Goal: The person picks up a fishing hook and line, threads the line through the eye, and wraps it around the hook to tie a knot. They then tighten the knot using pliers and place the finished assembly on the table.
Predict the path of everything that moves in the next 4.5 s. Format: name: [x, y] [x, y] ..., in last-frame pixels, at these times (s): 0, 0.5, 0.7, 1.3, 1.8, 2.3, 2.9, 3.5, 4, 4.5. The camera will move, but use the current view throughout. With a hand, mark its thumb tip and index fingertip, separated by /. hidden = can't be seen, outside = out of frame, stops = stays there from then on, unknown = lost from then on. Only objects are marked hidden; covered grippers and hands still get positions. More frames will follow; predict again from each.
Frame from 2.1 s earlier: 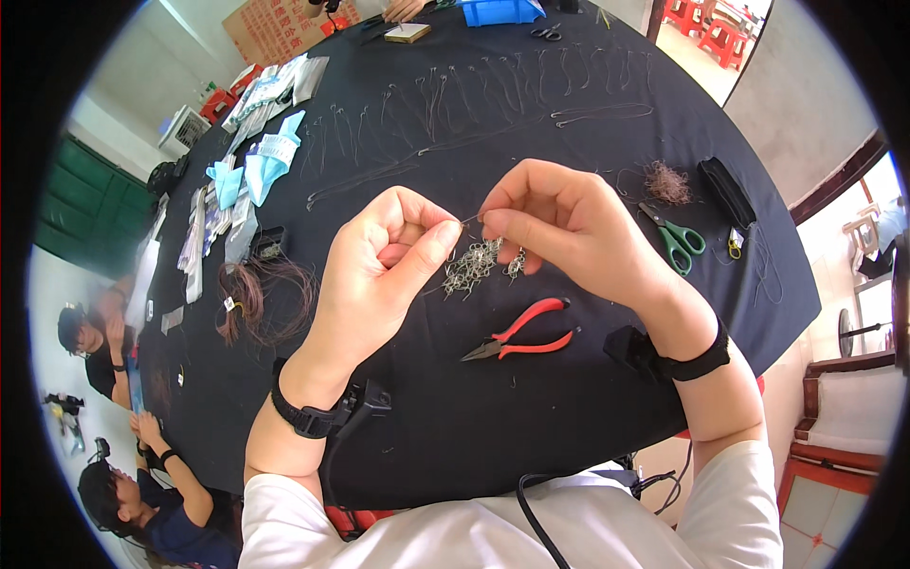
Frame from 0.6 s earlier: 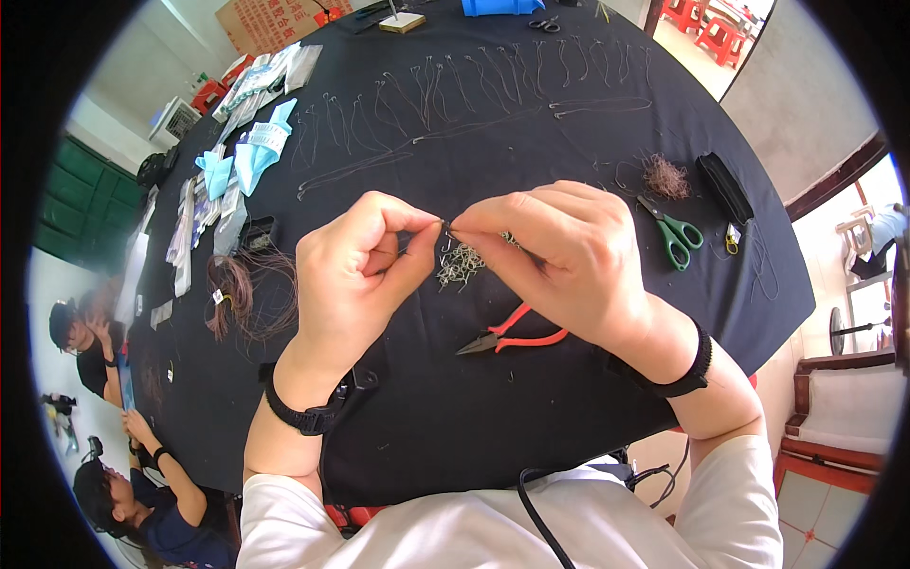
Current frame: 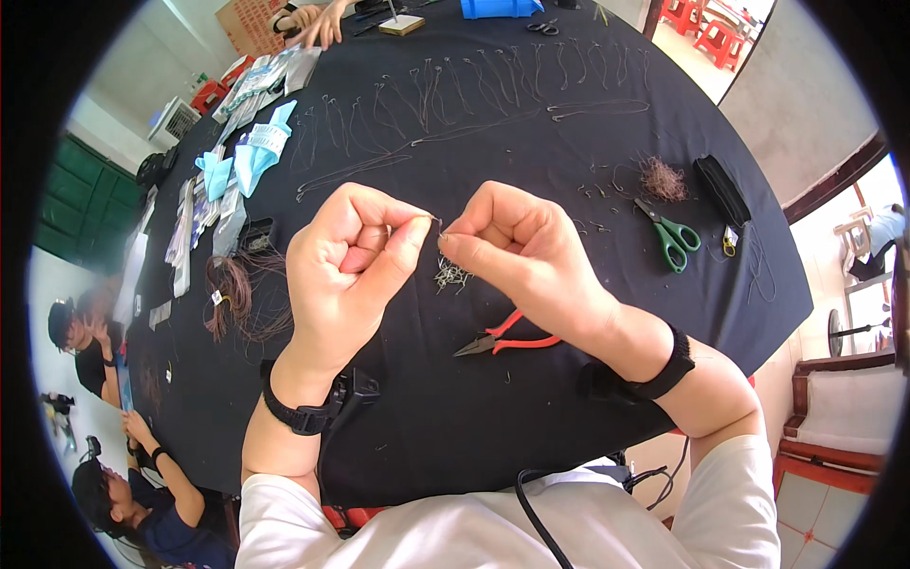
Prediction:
small metal fishing hook: [435, 219] [434, 212] [439, 220] [453, 229] [449, 228] [427, 208] [460, 238] [434, 214] [461, 240] [447, 231]
left hand: [417, 228]/[411, 223] [418, 220]/[413, 217] [428, 230]/[421, 226] [433, 242]/[428, 239] [428, 240]/[426, 232] [413, 221]/[410, 215] [435, 250]/[441, 239] [418, 229]/[415, 220] [431, 251]/[438, 237] [430, 243]/[428, 235]
right hand: [449, 242]/[463, 250] [458, 242]/[463, 240] [473, 245]/[473, 241] [475, 222]/[475, 209] [463, 219]/[465, 222] [462, 268]/[472, 263] [475, 215]/[483, 203] [458, 263]/[472, 261] [476, 228]/[483, 220] [455, 241]/[461, 240]

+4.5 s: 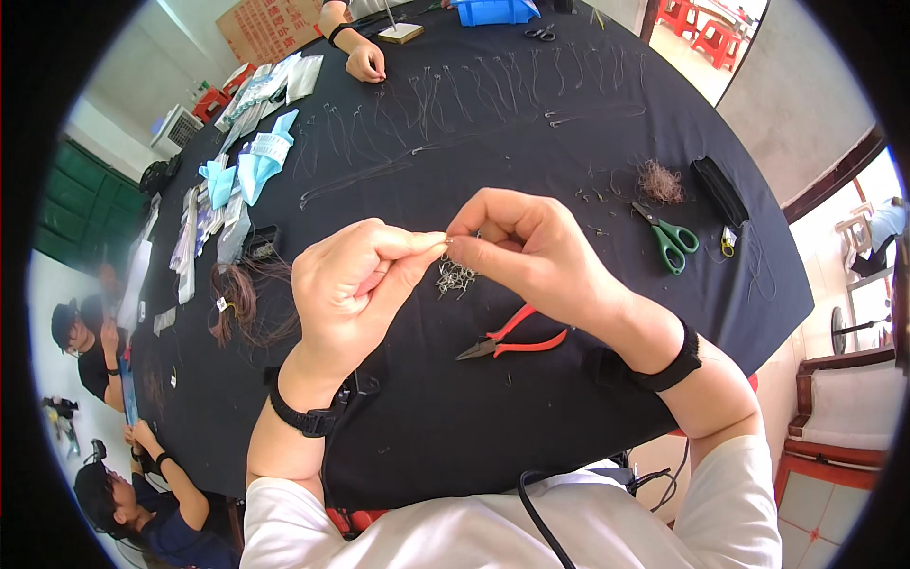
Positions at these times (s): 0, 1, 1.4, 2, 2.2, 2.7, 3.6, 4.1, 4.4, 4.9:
small metal fishing hook: [448, 239] [430, 219] [424, 209] [448, 223] [451, 221] [454, 222] [451, 225] [443, 220] [446, 228] [461, 246]
thin brown fishing line: [448, 235] [439, 246] [430, 228] [450, 231] [454, 224] [456, 223] [455, 225] [450, 228] [449, 237] [457, 235]
left hand: [432, 251]/[430, 243] [412, 225]/[420, 222] [405, 211]/[413, 207] [430, 228]/[433, 227] [430, 230]/[434, 228] [438, 236]/[439, 228] [438, 235]/[432, 232] [429, 232]/[420, 230] [432, 237]/[421, 235] [444, 258]/[440, 247]
right hand: [455, 248]/[462, 248] [453, 284]/[455, 273] [458, 297]/[447, 262] [458, 240]/[450, 222] [459, 233]/[457, 221] [468, 222]/[465, 230] [463, 225]/[469, 225] [465, 242]/[481, 235] [465, 246]/[478, 238] [474, 234]/[481, 223]

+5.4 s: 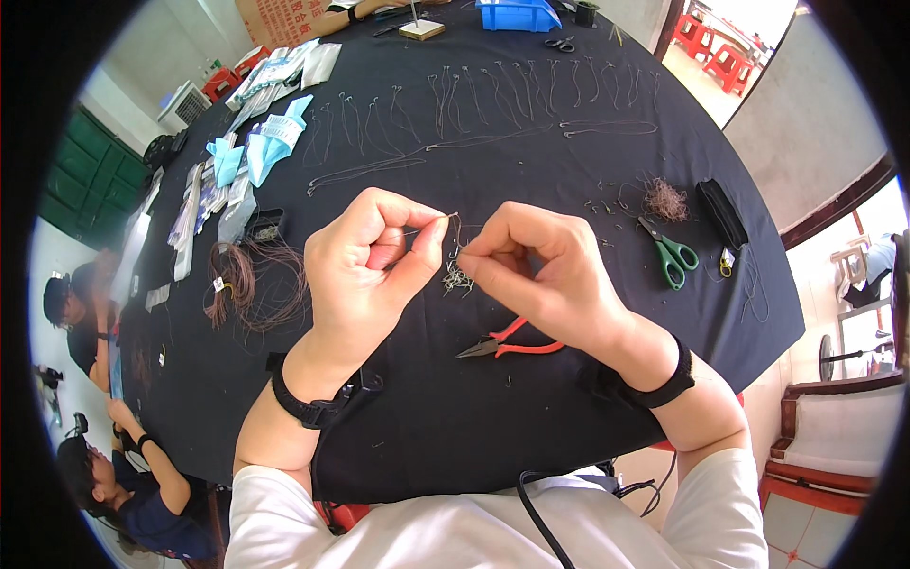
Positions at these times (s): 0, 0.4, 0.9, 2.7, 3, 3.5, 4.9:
small metal fishing hook: [452, 215] [460, 222] [487, 258] [483, 250] [456, 218] [490, 260] [416, 180]
thin brown fishing line: [459, 236] [461, 242] [478, 235] [477, 235] [461, 242] [482, 235] [445, 215]
left hand: [435, 227]/[427, 226] [439, 232]/[433, 227] [464, 263]/[466, 259] [462, 257]/[461, 254] [436, 231]/[435, 223] [465, 263]/[472, 253] [403, 191]/[407, 188]
right hand: [473, 266]/[484, 265] [488, 262]/[495, 261] [489, 226]/[491, 225] [494, 229]/[499, 225] [480, 275]/[486, 274] [496, 228]/[501, 223] [477, 254]/[485, 259]

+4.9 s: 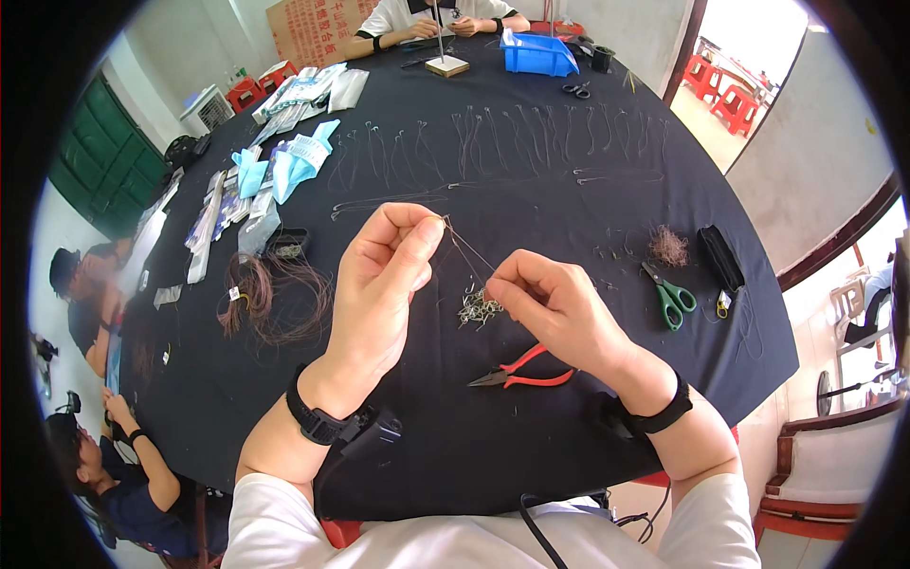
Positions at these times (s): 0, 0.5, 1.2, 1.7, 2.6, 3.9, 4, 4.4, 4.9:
small metal fishing hook: [445, 219] [456, 225] [465, 240] [478, 252] [480, 258] [469, 251] stops
thin brown fishing line: [468, 253] [469, 259] [465, 274] [468, 285] [474, 281] [450, 293] [451, 295] [451, 296] [449, 309]
left hand: [433, 227]/[436, 225] [442, 230]/[447, 221] [451, 237]/[456, 231] [462, 249]/[462, 245] [464, 255]/[466, 253] [444, 234]/[447, 237] [445, 234]/[447, 237] [453, 237]/[456, 238] [445, 233]/[452, 236]
right hand: [493, 291]/[499, 296] [486, 306]/[493, 311] [474, 321]/[480, 315] [471, 330]/[486, 331] [486, 302]/[500, 274] [486, 322]/[496, 314] [486, 317]/[497, 308] [522, 285]/[536, 281] [490, 345]/[495, 333]

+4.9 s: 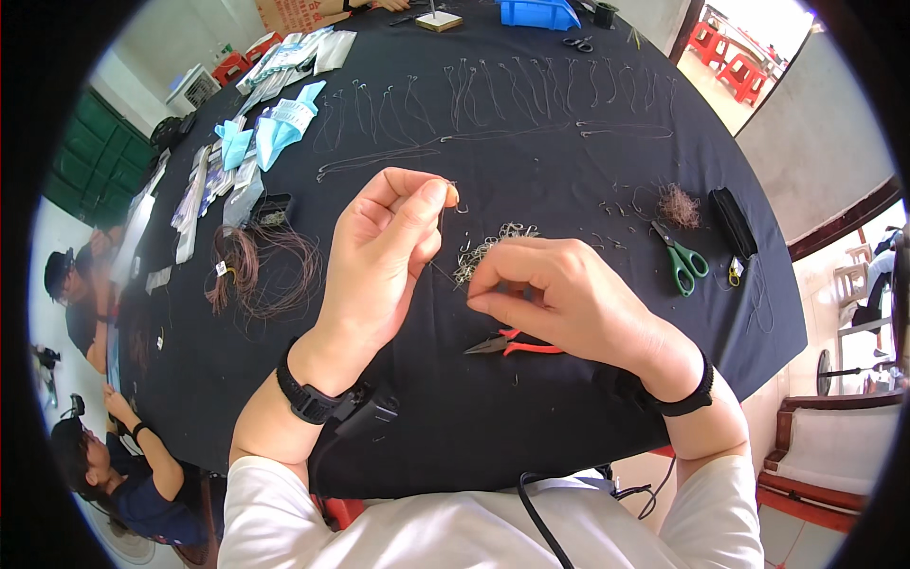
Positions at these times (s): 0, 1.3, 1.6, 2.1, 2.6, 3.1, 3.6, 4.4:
red-handled pliers: [509, 343] [509, 343] [509, 343] [509, 343] [514, 345] [489, 243] [508, 217] [506, 220]
small metal fishing hook: [461, 203] [408, 172] [404, 171] [428, 176] [441, 179] [436, 174] [440, 182] [442, 185]
thin brown fishing line: [442, 270] [415, 265] [436, 248] [423, 215] [432, 253] [434, 217] [437, 176] [440, 176]
left hand: [436, 185]/[443, 189] [378, 162]/[393, 156] [381, 167]/[400, 164] [414, 167]/[413, 164] [418, 165]/[427, 168] [427, 166]/[429, 166] [426, 182]/[416, 175] [422, 187]/[414, 181]
right hand: [488, 309]/[494, 296] [468, 339]/[449, 308] [488, 307]/[479, 269] [538, 332]/[539, 303] [555, 357]/[547, 333] [535, 278]/[541, 251] [528, 278]/[534, 232] [526, 275]/[538, 246]

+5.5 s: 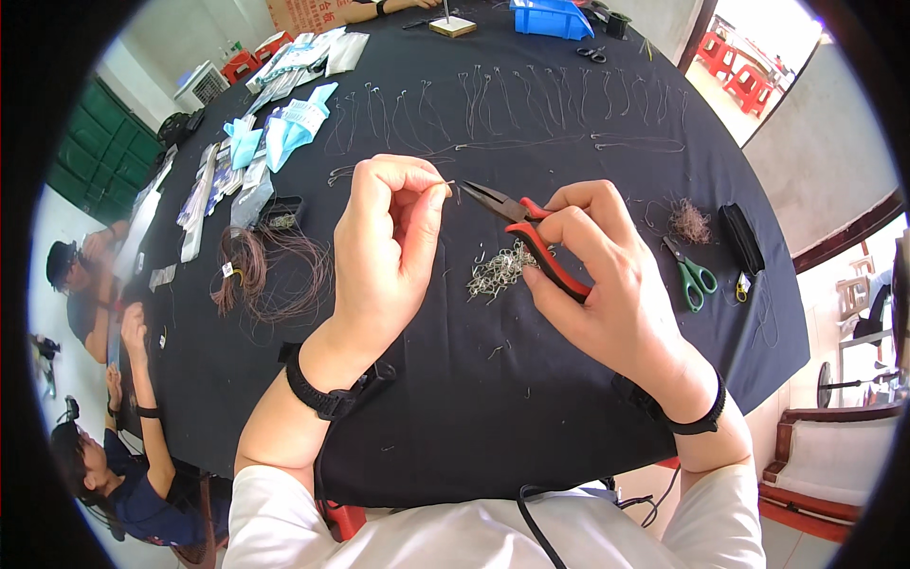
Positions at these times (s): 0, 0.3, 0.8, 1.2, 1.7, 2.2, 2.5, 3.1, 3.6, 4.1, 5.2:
red-handled pliers: [529, 228] [526, 231] [524, 234] [570, 188] [673, 158] [701, 164] [656, 214] [528, 343] [541, 344] stops
small metal fishing hook: [455, 191] [456, 195] [457, 195] [434, 177] [405, 159] [391, 149] [381, 146] [487, 210] [518, 246] stops
thin brown fishing line: [451, 182] [455, 186] [457, 188] [479, 153] [527, 122] [541, 124] [499, 196] [540, 188] [557, 194] [539, 201] [537, 202]
left hand: [436, 192]/[427, 186] [442, 199]/[433, 192] [442, 199]/[435, 192] [427, 181]/[413, 175] [398, 166]/[389, 160] [384, 158]/[376, 153] [372, 150]/[364, 150] [466, 211]/[461, 204] [497, 246]/[497, 238] [493, 245]/[493, 236] [500, 250]/[491, 246]
right hand: [543, 270]/[555, 244] [538, 276]/[551, 247] [531, 274]/[547, 253] [568, 222]/[586, 201] [664, 171]/[676, 171] [691, 180]/[705, 178] [659, 227]/[677, 227] [550, 351]/[555, 342] [525, 260]/[509, 248] [529, 253]/[526, 246] [535, 261]/[539, 252]

